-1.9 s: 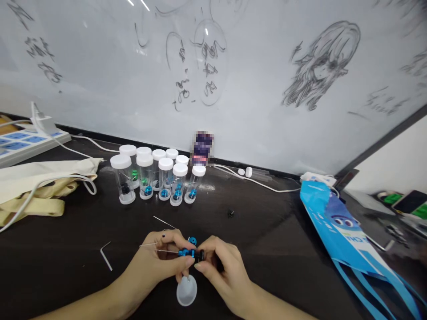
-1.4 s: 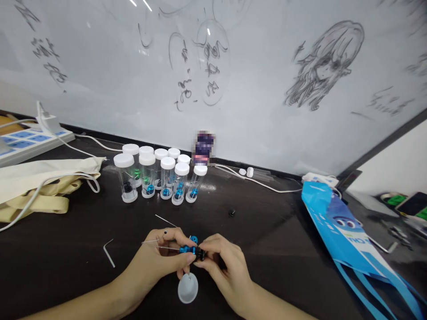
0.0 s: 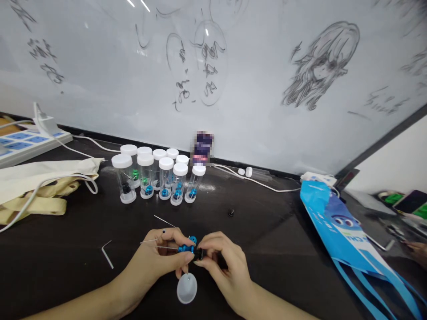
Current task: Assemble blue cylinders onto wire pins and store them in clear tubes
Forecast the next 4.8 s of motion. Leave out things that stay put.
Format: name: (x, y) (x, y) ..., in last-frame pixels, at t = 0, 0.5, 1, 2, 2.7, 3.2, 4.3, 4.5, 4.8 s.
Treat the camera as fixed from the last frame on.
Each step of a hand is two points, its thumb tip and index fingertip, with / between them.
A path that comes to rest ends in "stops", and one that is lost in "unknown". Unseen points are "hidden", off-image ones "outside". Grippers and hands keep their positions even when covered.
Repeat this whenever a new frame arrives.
left hand: (196, 253)/(194, 248) (197, 253)/(194, 249) (197, 256)/(194, 252) (196, 250)/(194, 246) (197, 258)/(193, 251) (197, 266)/(195, 250) (196, 257)/(193, 246) stops
right hand: (199, 258)/(199, 253) (198, 261)/(199, 256) (198, 260)/(199, 261) (205, 250)/(200, 241) (196, 260)/(200, 259) (202, 252)/(201, 269) (220, 251)/(201, 246) (219, 252)/(200, 249) (219, 255)/(198, 246)

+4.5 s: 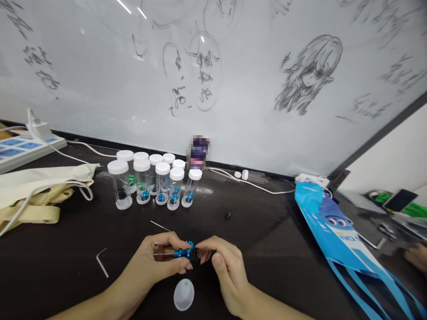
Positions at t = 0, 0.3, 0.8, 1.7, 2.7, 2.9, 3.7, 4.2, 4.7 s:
right hand: (215, 256)/(196, 253) (215, 259)/(195, 250) (215, 260)/(194, 253) (217, 259)/(197, 247) (212, 251)/(194, 246) (211, 252)/(193, 250) (214, 256)/(195, 247) (214, 259)/(194, 249) (215, 258)/(196, 245)

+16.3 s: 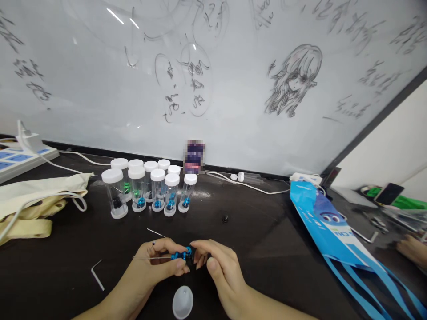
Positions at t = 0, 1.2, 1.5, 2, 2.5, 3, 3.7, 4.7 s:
right hand: (209, 260)/(191, 248) (209, 259)/(190, 254) (202, 257)/(193, 251) (194, 266)/(193, 260) (194, 264)/(192, 264) (202, 261)/(190, 258) (204, 262)/(190, 254) (205, 262)/(190, 253)

